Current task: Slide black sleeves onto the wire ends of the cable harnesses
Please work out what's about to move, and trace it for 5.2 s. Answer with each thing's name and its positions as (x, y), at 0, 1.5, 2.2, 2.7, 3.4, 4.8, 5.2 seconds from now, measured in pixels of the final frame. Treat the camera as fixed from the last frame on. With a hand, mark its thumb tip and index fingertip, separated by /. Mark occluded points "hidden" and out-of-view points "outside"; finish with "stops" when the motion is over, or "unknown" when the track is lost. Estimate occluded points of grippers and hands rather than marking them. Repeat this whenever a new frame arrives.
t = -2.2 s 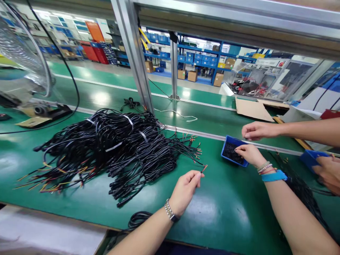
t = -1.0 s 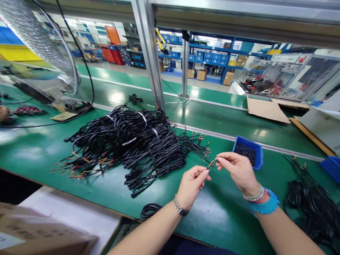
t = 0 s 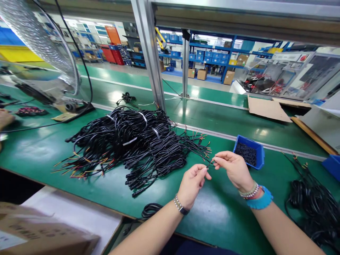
black cable harness: (151, 210) (152, 210) (152, 210) (151, 212) (138, 228) (197, 163) (198, 162)
black cable harness: hidden hidden hidden (192, 149) (208, 201) (191, 206) (190, 206)
small black sleeve: (212, 163) (210, 165) (211, 165) (206, 184) (200, 177) (196, 160) (197, 160)
left hand: (207, 167)/(207, 170) (207, 167)/(209, 173) (208, 168)/(210, 175) (221, 190)/(217, 183) (215, 178)/(224, 176) (210, 161)/(209, 168) (210, 162)/(210, 168)
right hand: (214, 159)/(214, 158) (214, 163)/(213, 155) (216, 162)/(216, 155) (212, 163)/(209, 159) (222, 202)/(210, 207) (222, 159)/(225, 153) (221, 159)/(224, 154)

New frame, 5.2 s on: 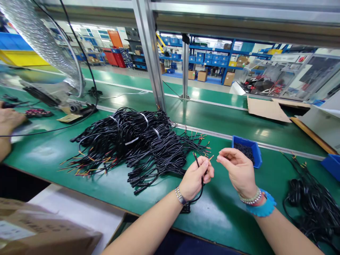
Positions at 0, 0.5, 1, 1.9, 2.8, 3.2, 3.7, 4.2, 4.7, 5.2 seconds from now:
black cable harness: (197, 160) (199, 163) (197, 162) (197, 161) (198, 166) stops
small black sleeve: (196, 158) (199, 161) (196, 158) (196, 158) (198, 164) stops
small black sleeve: hidden hidden hidden (241, 150) (217, 155) (217, 154) (218, 156) (218, 157) (218, 158) (213, 164)
left hand: (209, 160)/(208, 166) (213, 164)/(212, 170) (211, 162)/(212, 168) (211, 162)/(212, 165) (213, 167)/(211, 169) stops
right hand: (219, 157)/(222, 152) (214, 162)/(216, 149) (239, 147)/(237, 149) (243, 152)/(242, 154) (220, 154)/(218, 156) (218, 155)/(217, 158) (219, 157)/(218, 158) (220, 157)/(217, 157) (220, 158)/(218, 159) (216, 163)/(215, 166)

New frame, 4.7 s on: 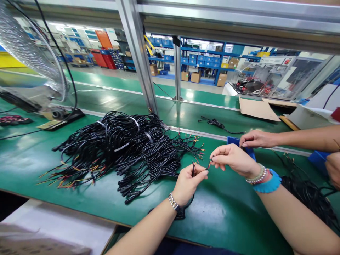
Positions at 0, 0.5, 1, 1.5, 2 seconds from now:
small black sleeve: (211, 160) (206, 166) stops
right hand: (213, 160)/(211, 161) (209, 166)/(208, 168) (211, 158)/(209, 160) (212, 159)/(210, 161) (214, 161)/(211, 162)

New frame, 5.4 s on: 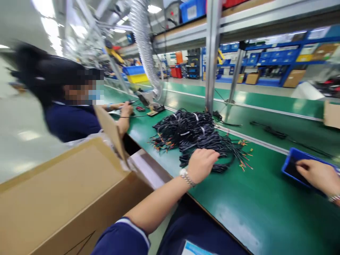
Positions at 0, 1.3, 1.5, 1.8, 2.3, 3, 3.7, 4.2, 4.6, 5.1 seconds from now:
black cable harness: (219, 167) (268, 174) (269, 176) (267, 176) (267, 176) (267, 176) (266, 177) (267, 177) (267, 177) (269, 180)
small black sleeve: hidden (282, 171) (283, 171) (281, 172) (281, 173) (280, 174) (278, 175) (282, 173) (281, 173) (273, 179)
left hand: (219, 163)/(221, 160) (272, 177)/(272, 188) (272, 180)/(272, 194) (271, 179)/(270, 194) (270, 180)/(271, 194) (271, 180)/(271, 194) (269, 179)/(270, 191) stops

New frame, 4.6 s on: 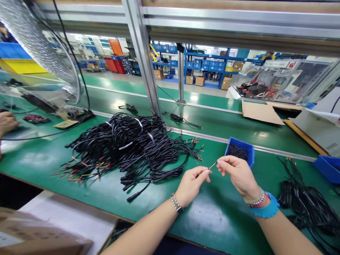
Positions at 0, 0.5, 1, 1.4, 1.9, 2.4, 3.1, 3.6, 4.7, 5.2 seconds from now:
black cable harness: (209, 169) (210, 170) (207, 170) (195, 184) (202, 168) (202, 169) (153, 210) (157, 219) (162, 202) (160, 200)
black cable harness: (166, 174) (166, 174) (166, 174) (166, 174) (166, 174) (166, 174) (166, 174) (168, 173) (162, 188) (162, 186)
small black sleeve: (217, 162) (212, 169) hidden hidden hidden hidden hidden hidden hidden hidden
small black sleeve: hidden hidden hidden hidden (207, 160) (207, 161) (204, 172) (211, 206) (205, 174) (194, 164)
left hand: (209, 171)/(213, 177) (211, 172)/(212, 178) (209, 172)/(210, 176) (206, 169)/(206, 174) (206, 171)/(204, 175) (206, 171)/(204, 175) (207, 175)/(206, 180) (219, 208)/(225, 208) (213, 173)/(219, 170) (205, 166)/(206, 170)
right hand: (218, 161)/(217, 163) (212, 167)/(212, 169) (234, 151)/(231, 153) (233, 149)/(232, 151) (209, 158)/(209, 158) (208, 161)/(210, 161) (205, 170)/(207, 173) (188, 163)/(183, 163) (212, 188)/(208, 190) (238, 154)/(236, 157)

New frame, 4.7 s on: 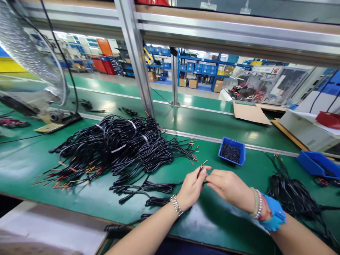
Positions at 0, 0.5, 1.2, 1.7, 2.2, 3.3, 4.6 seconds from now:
black cable harness: (158, 202) (156, 199) (155, 198) stops
black cable harness: (159, 188) (159, 184) (155, 182) (153, 183) stops
small black sleeve: (200, 171) (190, 162) (186, 161) stops
small black sleeve: hidden hidden (227, 150) (207, 148) (200, 150) (200, 151) (202, 152)
left hand: (208, 170)/(213, 168) (200, 164)/(201, 168) (196, 161)/(198, 163) stops
right hand: (207, 184)/(204, 187) (231, 152)/(229, 155) (228, 150)/(228, 152) (208, 149)/(209, 150) (201, 151)/(201, 150) (200, 152)/(200, 153) (204, 153)/(202, 151)

